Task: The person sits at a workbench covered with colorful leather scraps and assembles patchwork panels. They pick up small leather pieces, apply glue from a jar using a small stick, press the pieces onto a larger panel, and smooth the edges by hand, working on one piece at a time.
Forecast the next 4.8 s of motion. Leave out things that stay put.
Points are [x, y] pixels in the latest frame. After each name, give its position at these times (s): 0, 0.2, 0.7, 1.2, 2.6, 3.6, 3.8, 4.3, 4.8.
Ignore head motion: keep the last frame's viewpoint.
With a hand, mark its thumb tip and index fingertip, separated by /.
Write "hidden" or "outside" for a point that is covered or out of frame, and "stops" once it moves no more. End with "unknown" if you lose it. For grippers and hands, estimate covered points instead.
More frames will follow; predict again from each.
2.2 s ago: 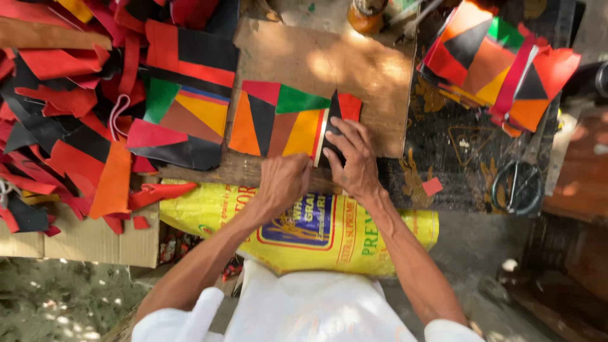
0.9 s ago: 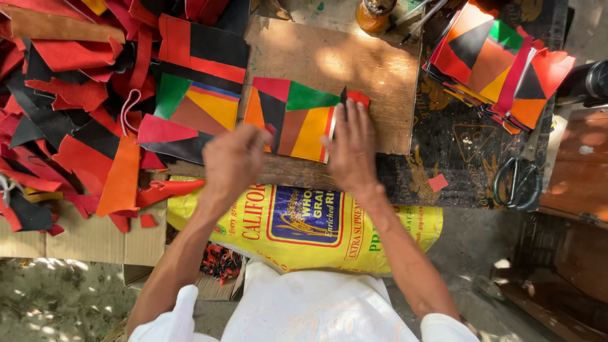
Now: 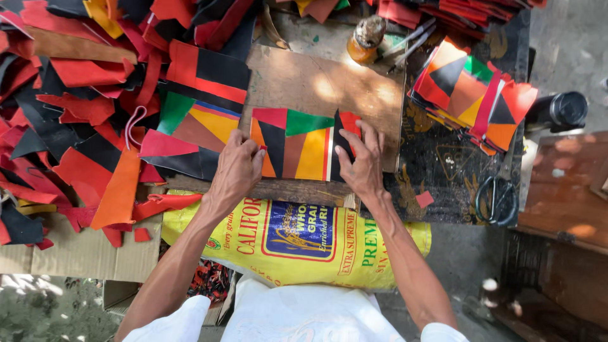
left hand: [262, 152]/[254, 155] [295, 143]/[289, 144] [303, 155]/[299, 157] [281, 206]/[278, 207] [269, 137]/[263, 147] [269, 124]/[265, 134] [273, 144]/[265, 153] [272, 158]/[266, 168] [272, 161]/[267, 168]
right hand: [340, 151]/[344, 133] [317, 154]/[317, 140] [316, 154]/[314, 142] [312, 150]/[317, 124] [283, 149]/[279, 135] stops

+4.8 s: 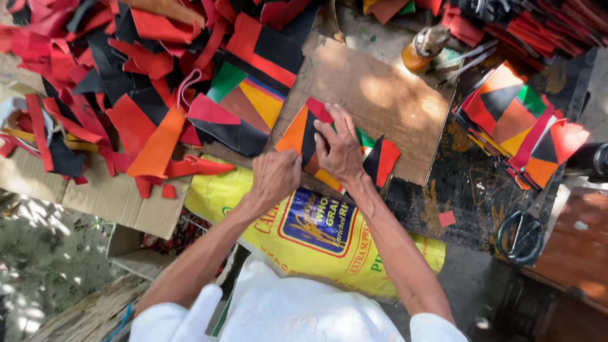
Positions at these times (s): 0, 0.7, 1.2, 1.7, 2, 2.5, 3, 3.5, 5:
patchwork leather panel with green triangle and cream stripe: [335, 146] [334, 146] [335, 146] [335, 148] [331, 152] [323, 143] [301, 128] stops
small crimson square piece: hidden hidden hidden [292, 125] [305, 113] hidden hidden hidden hidden
left hand: [303, 149]/[296, 155] [302, 149]/[293, 157] [300, 158]/[294, 164] [294, 126]/[284, 129] [307, 113]/[298, 114] [306, 99]/[297, 103] [341, 153]/[331, 158] [345, 145]/[338, 148] [341, 146]/[333, 150]
right hand: [318, 138]/[318, 125] [319, 137]/[319, 124] [318, 135]/[324, 105] [330, 211]/[329, 196] [370, 172]/[392, 149] [379, 162]/[381, 143] [347, 168]/[349, 162] stops

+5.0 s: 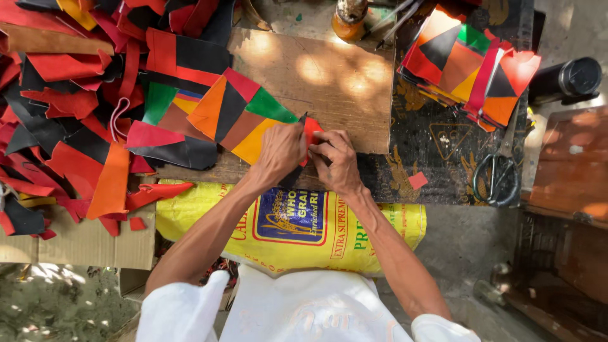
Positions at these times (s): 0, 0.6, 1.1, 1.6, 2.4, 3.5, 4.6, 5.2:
patchwork leather panel with green triangle and cream stripe: [257, 123] [257, 123] [257, 120] [265, 120] [303, 107] [310, 120] [308, 122] [302, 159]
small crimson square piece: hidden hidden hidden [250, 156] [277, 148] [285, 100] hidden hidden
left hand: [303, 131]/[296, 137] [305, 138]/[297, 142] [303, 150]/[293, 155] [251, 155]/[247, 158] [280, 143]/[273, 147] [288, 110]/[282, 110] [326, 87]/[321, 86] [317, 134]/[304, 141]
right hand: [312, 153]/[313, 147] [312, 154]/[312, 147] [313, 153]/[314, 147] [306, 128]/[308, 99] [297, 151]/[297, 145] [302, 155]/[305, 131] [349, 131]/[353, 111] [329, 140]/[329, 133]

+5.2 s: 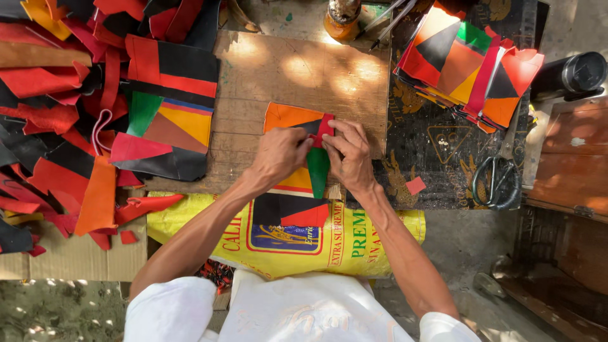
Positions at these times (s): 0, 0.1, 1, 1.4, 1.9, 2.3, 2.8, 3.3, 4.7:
patchwork leather panel with green triangle and cream stripe: [297, 163] [296, 163] [292, 166] [293, 163] [292, 165] [292, 165] [291, 161] [173, 95] [169, 114]
left hand: [312, 137]/[300, 144] [317, 128]/[309, 133] [318, 135]/[315, 133] [320, 122]/[313, 124] [312, 137]/[306, 136] [314, 134]/[312, 131] [318, 121]/[319, 115] [128, 123]/[136, 133] [390, 133]/[391, 119]
right hand: [325, 144]/[324, 137] [327, 142]/[325, 135] [326, 144]/[325, 137] [325, 143]/[326, 137] [322, 143]/[324, 136] [322, 142]/[324, 138] [332, 137]/[338, 124] [347, 125]/[346, 121] [401, 171]/[404, 163]

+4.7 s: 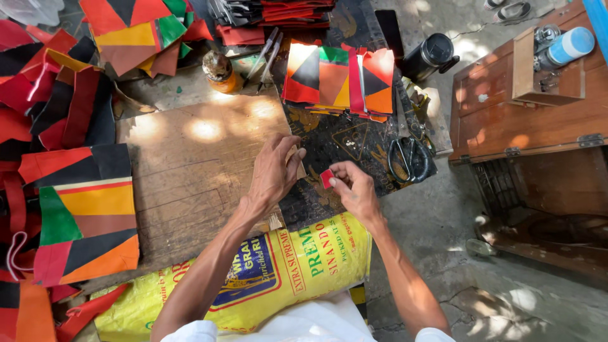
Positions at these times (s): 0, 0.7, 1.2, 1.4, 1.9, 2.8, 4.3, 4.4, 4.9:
glass jar of amber glue: [224, 78] [224, 78] [224, 78] [266, 147] [291, 190] [320, 179] [302, 199] [302, 199] [282, 152]
crusty round jar lid: [217, 65] [217, 65] [220, 67] [259, 137] [286, 184] [140, 159] [350, 144] [350, 149] [423, 161]
left hand: [301, 152]/[298, 140] [257, 105]/[246, 87] [236, 71]/[212, 45] [272, 154]/[259, 115] [303, 199]/[298, 171] [157, 158]/[125, 136] [307, 297]/[318, 243] [315, 226]/[307, 177] [290, 169]/[274, 129]
right hand: [332, 179]/[332, 172] [331, 170]/[330, 158] [332, 176]/[332, 160] [311, 196]/[325, 149] [292, 224]/[281, 175] [307, 199]/[324, 155] [350, 154]/[351, 131] [348, 155]/[349, 130] [412, 155]/[419, 153]

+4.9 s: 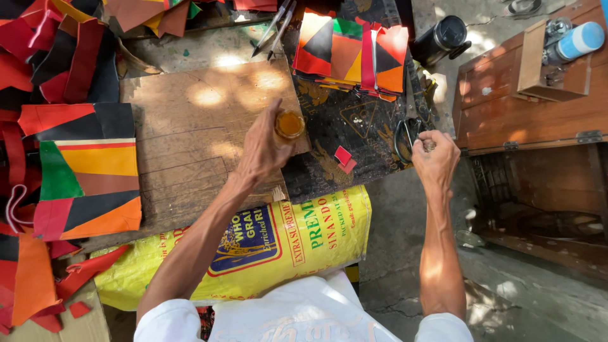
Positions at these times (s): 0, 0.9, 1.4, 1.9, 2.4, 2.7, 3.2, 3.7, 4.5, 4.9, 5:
small crimson square piece: [342, 155] [342, 155] [342, 155] [340, 154] [263, 171] [101, 165] [120, 174] [109, 172] stops
glass jar of amber glue: [289, 125] [298, 136] stops
crusty round jar lid: [427, 145] hidden hidden hidden [271, 85] [274, 95] stops
black-handled scissors: [411, 128] [454, 116] hidden hidden hidden hidden hidden hidden hidden hidden hidden
patchwork leather panel with black, brown and orange wedges: [329, 49] [329, 49] [329, 49] [329, 49] [329, 49] [329, 49] [332, 48] outside [211, 129] [209, 129] [206, 130]
left hand: [295, 145]/[282, 102] [288, 151]/[266, 110] [280, 149]/[267, 120] [344, 186]/[354, 165] [252, 190]/[258, 179] [102, 170]/[100, 175] [130, 174]/[121, 164] [203, 164]/[190, 137] [218, 160]/[207, 142] [215, 160]/[206, 141] [212, 160]/[204, 141]
right hand: [417, 139]/[424, 137] [448, 136]/[454, 130] outside [350, 9]/outside [276, 96]/[267, 77] [292, 83]/[284, 62] [346, 88]/[339, 61] [379, 14]/[372, 3] [325, 153]/[304, 140] [326, 151]/[312, 143] [330, 146]/[311, 139]

